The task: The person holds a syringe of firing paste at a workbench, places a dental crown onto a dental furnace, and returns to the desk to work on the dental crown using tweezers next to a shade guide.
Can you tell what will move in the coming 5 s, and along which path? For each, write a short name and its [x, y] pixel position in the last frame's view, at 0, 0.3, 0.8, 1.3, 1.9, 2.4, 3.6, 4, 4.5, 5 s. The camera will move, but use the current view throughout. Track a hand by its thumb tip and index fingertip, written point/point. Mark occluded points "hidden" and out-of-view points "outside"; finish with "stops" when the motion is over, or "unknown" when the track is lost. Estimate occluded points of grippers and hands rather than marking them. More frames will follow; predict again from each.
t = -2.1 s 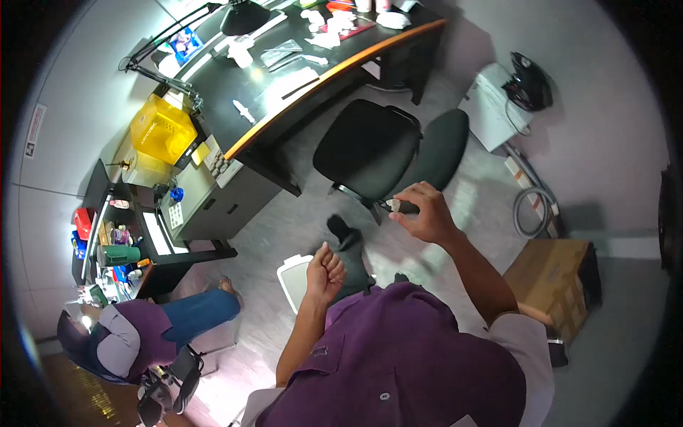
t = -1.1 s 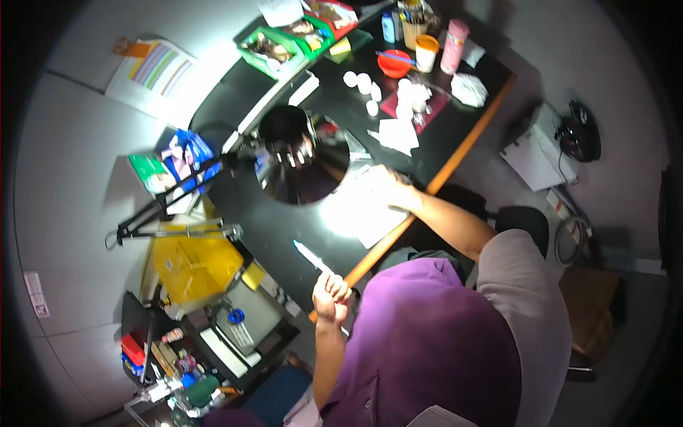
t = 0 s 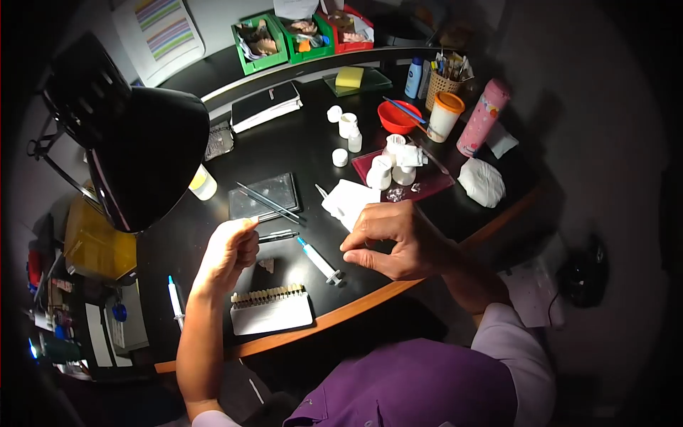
small dental crown: hidden hidden hidden [258, 233] [274, 229] [278, 221] [276, 224] [277, 223] hidden hidden
left hand: [252, 218]/[233, 242] [285, 229]/[267, 249] [252, 238]/[261, 245] [239, 207]/[266, 216] [256, 221]/[276, 211] [274, 227]/[274, 216] [273, 228]/[275, 217] [274, 228]/[277, 217] [248, 220]/[242, 215] [226, 211]/[222, 211]
right hand: [350, 257]/[351, 249] [354, 260]/[355, 255] [287, 242]/[287, 240] [278, 238]/[273, 231] [281, 231]/[276, 226] [285, 223]/[279, 220] [282, 228]/[280, 222] [283, 227]/[281, 224] [322, 171]/[323, 169] [315, 200]/[320, 197]

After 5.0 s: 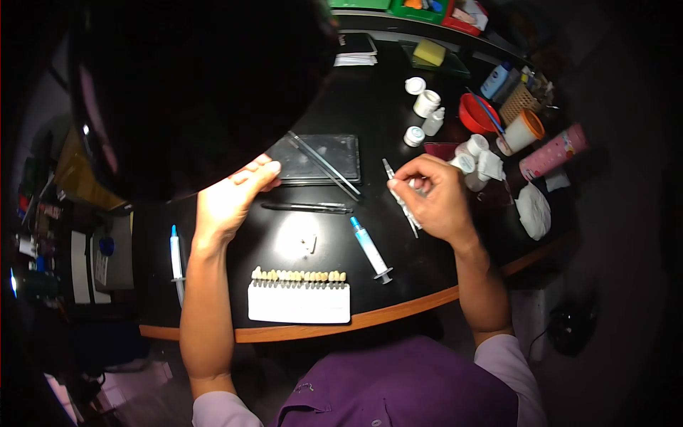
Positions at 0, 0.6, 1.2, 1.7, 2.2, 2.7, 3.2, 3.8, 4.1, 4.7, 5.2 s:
flat-handled metal scalpel-like tool: hidden hidden [504, 165] [504, 165] [495, 156] hidden hidden [426, 158] [392, 190] [389, 187] [473, 215]
left hand: [276, 167]/[270, 165] [270, 173]/[269, 166] [273, 175]/[272, 167] [272, 174]/[271, 167] [277, 165]/[280, 159] [276, 164]/[280, 156] [278, 165]/[283, 156] [282, 179]/[290, 170] [294, 187]/[304, 177] [289, 181]/[292, 169] [319, 202]/[342, 190]
right hand: [394, 183]/[400, 182] [497, 174]/[502, 172] [562, 124]/[563, 122] [571, 113]/[572, 112] [503, 169]/[503, 166] [505, 168]/[506, 163] [542, 193]/[535, 188] [391, 152]/[377, 143] [363, 191]/[361, 175] [367, 183]/[367, 175] [460, 212]/[454, 196]

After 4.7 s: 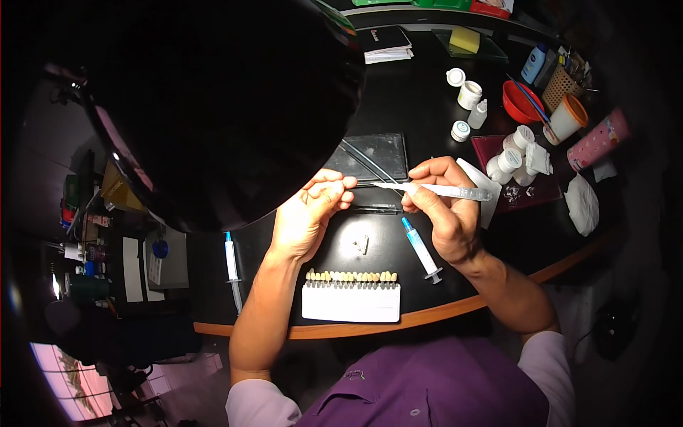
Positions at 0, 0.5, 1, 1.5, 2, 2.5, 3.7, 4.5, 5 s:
flat-handled metal scalpel-like tool: [435, 190] [519, 216] [486, 245] [492, 227] [498, 206] [407, 159] [418, 185] [405, 208] [416, 192]
left hand: [338, 187]/[340, 174] [368, 206]/[389, 194] [442, 204]/[457, 198] [435, 212]/[459, 198] [340, 175]/[343, 163] [325, 183]/[334, 174] [350, 200]/[361, 184] [340, 196]/[349, 179] [348, 199]/[358, 183]
right hand: [414, 187]/[414, 178] [507, 212]/[501, 196] [478, 257]/[481, 230] [490, 271]/[493, 241] [529, 205]/[512, 204] [422, 149]/[390, 152] [383, 190]/[380, 185] [374, 204]/[373, 197] [382, 193]/[379, 189]

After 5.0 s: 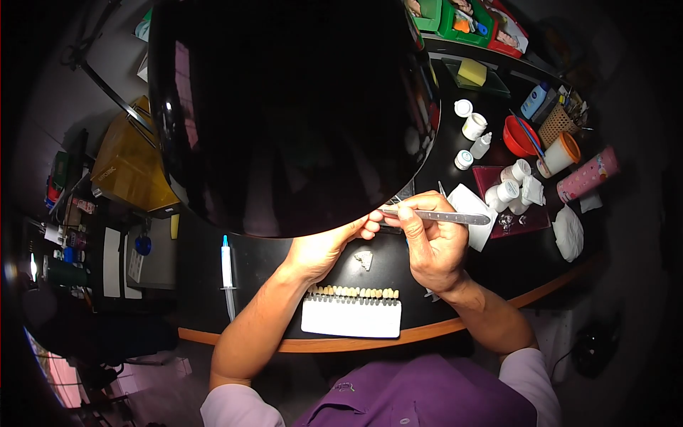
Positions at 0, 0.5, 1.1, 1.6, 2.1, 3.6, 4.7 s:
flat-handled metal scalpel-like tool: [433, 215] [431, 216] [426, 213] [400, 202] [341, 220] [335, 240] [331, 250]
left hand: [362, 215]/[373, 201] [361, 214]/[373, 201] [362, 215]/[372, 203] [336, 207]/[346, 196] [294, 235]/[303, 222] [296, 244]/[302, 233] [293, 239]/[300, 232]
right hand: [402, 212]/[398, 209] [400, 212]/[397, 210] [394, 213]/[391, 209] [369, 204]/[366, 200] [316, 227]/[312, 223] [313, 245]/[307, 240] [312, 247]/[307, 242]

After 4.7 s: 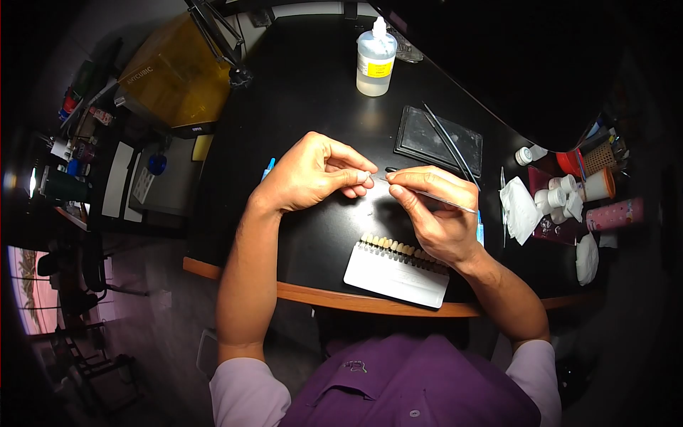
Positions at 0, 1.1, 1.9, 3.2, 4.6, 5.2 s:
small dental crown: [370, 176] [368, 173] hidden hidden [198, 205] hidden
flat-handled metal scalpel-like tool: [425, 194] [431, 196] [520, 244] [512, 254] stops
white syringe with blue cap: [268, 171] [268, 171] [268, 171] [268, 171] [259, 210] [315, 150]
left hand: [369, 176]/[373, 171] [366, 174]/[371, 168] [349, 163]/[354, 153] [279, 122]/[271, 120] [200, 207]/[194, 195] [245, 207]/[243, 194]
right hand: [395, 188]/[393, 181] [401, 187]/[401, 178] [515, 265]/[529, 272] outside [295, 182]/[272, 170] [354, 182]/[354, 171]

